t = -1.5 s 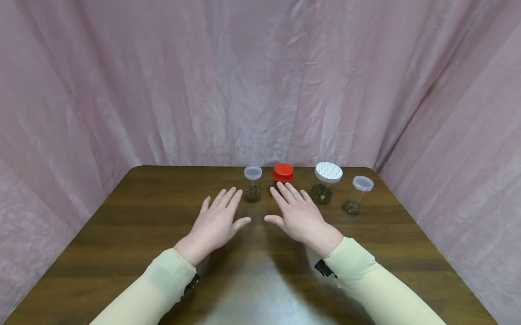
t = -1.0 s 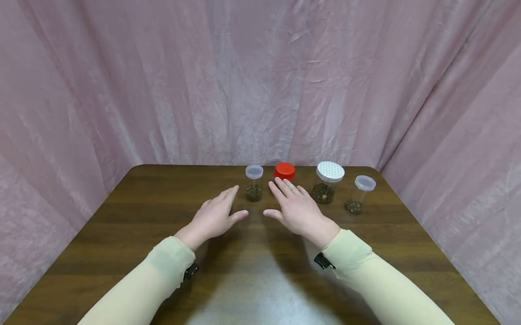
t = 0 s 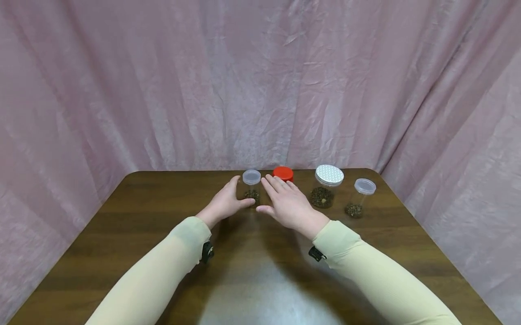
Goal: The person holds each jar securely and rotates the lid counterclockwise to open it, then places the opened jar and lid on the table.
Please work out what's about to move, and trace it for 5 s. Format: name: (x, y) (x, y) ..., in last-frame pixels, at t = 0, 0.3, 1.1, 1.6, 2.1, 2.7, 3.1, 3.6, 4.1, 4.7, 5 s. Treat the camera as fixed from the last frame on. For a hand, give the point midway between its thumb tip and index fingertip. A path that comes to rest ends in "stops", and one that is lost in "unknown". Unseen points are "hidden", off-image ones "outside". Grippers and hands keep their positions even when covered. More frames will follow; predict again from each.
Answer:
small clear jar of dried herbs: (252, 191) (252, 192) (253, 193) (252, 196) (252, 205) (252, 218) (251, 221) (251, 224) (252, 226) stops
translucent plastic lid: (252, 176) (251, 176) (253, 178) (252, 181) (253, 189) (252, 201) (253, 204) (259, 207) (263, 211) (268, 215) (268, 214)
left hand: (244, 187) (245, 186) (251, 190) (251, 194) (253, 201) (255, 214) (253, 218) (252, 222) (255, 226) (255, 231) (255, 231)
right hand: (257, 194) (257, 193) (260, 197) (260, 199) (261, 199) (255, 209) (255, 215) (261, 219) (265, 219) (262, 212) (262, 211)

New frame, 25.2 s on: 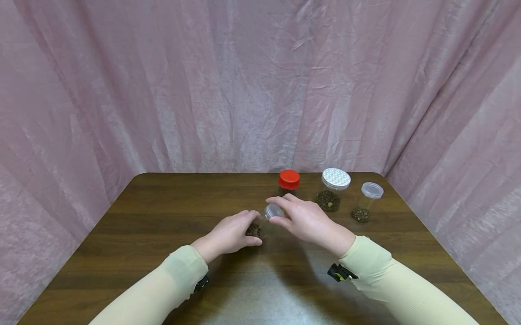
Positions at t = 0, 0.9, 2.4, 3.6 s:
small clear jar of dried herbs: (260, 226) (260, 225) (261, 225) (235, 217)
left hand: (258, 231) (258, 231) (258, 231) (233, 222)

